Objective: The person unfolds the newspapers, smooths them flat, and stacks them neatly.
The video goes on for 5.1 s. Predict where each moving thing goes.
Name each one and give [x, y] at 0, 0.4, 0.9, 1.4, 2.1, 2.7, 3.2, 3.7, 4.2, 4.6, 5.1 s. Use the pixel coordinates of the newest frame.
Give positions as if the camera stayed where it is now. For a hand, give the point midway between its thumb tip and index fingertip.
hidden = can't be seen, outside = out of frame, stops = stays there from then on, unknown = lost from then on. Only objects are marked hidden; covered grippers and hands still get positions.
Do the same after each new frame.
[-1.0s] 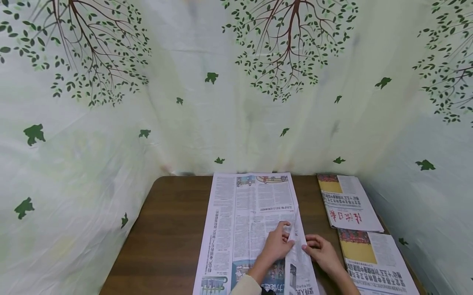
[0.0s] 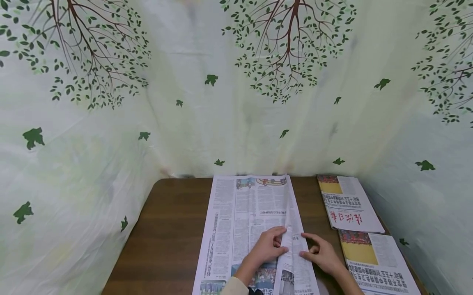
large newspaper with blue illustrations: [253, 234] [254, 234] [256, 233] [258, 234] [262, 235] [262, 235] [262, 234] [265, 234] [262, 234] [259, 234] [255, 235]
left hand: [280, 238] [273, 237] [262, 236] [253, 236] [240, 234] [231, 234] [223, 235] [215, 236] [205, 239] [197, 240] [186, 243]
right hand: [294, 243] [295, 243] [295, 241] [297, 242] [299, 242] [300, 242] [300, 242] [303, 241] [304, 241] [308, 240] [310, 240]

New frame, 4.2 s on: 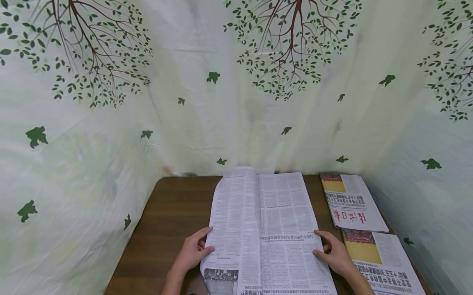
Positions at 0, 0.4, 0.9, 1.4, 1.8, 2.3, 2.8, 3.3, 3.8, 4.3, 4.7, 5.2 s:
large newspaper with blue illustrations: [264, 233] [261, 233] [257, 233] [255, 234] [252, 235] [248, 235] [243, 235] [238, 234] stops
left hand: [207, 237] [199, 239] [189, 241] [181, 244] [176, 246] [168, 249] [154, 249] [142, 251] [138, 250] [141, 248] [148, 254] [147, 253]
right hand: [307, 240] [311, 239] [313, 239] [316, 239] [318, 239] [320, 238] [320, 239] [321, 238] [323, 240] [320, 242] [318, 249] [319, 246]

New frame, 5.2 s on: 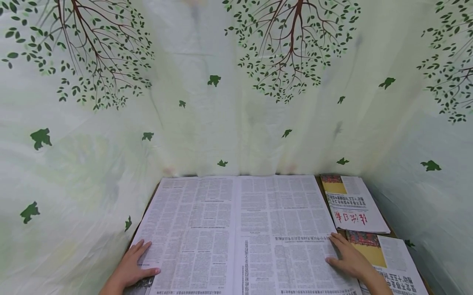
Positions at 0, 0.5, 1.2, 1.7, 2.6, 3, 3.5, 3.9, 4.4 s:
left hand: [148, 255] [148, 251] [148, 252] [151, 250] [188, 240] [204, 243] [207, 246] stops
right hand: [320, 248] [318, 245] [318, 245] [325, 239] [331, 219] [328, 217] [328, 220] [330, 223] [334, 215]

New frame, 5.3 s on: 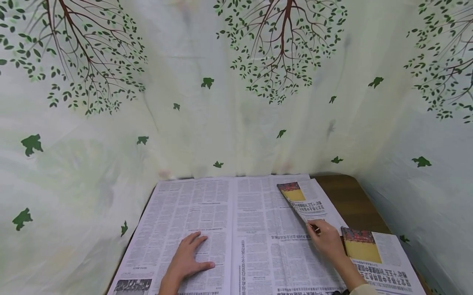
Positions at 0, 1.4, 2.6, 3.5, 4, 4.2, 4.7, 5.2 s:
folded newspaper with red masthead: [311, 213] [288, 227] [285, 227] [270, 231] [267, 231] stops
right hand: [300, 225] [262, 255] [299, 243] [281, 249] [278, 248] [279, 247] [276, 245] [280, 244]

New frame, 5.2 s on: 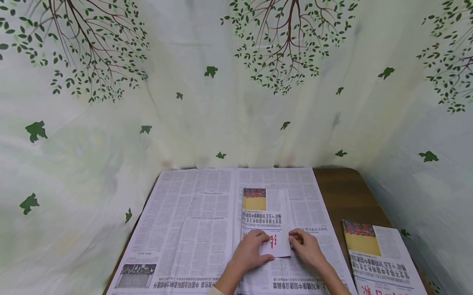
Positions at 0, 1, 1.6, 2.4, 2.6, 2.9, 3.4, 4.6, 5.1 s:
left hand: [266, 248] [268, 251] [283, 248] [279, 245] [278, 244] [279, 244] [278, 244] [249, 236] [241, 237]
right hand: [282, 236] [288, 242] [287, 243] [288, 243] [287, 242] [285, 242] [279, 240] stops

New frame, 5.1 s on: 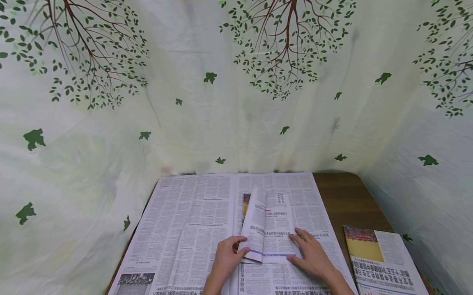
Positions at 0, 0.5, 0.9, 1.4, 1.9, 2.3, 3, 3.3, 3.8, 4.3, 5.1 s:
folded newspaper with red masthead: [266, 225] [264, 226] [259, 227] [253, 227] [248, 226] [245, 227] stops
left hand: [242, 244] [235, 246] [226, 246] [213, 249] [203, 249] [196, 248] [189, 246] [188, 246] [188, 249] [188, 247] [192, 253]

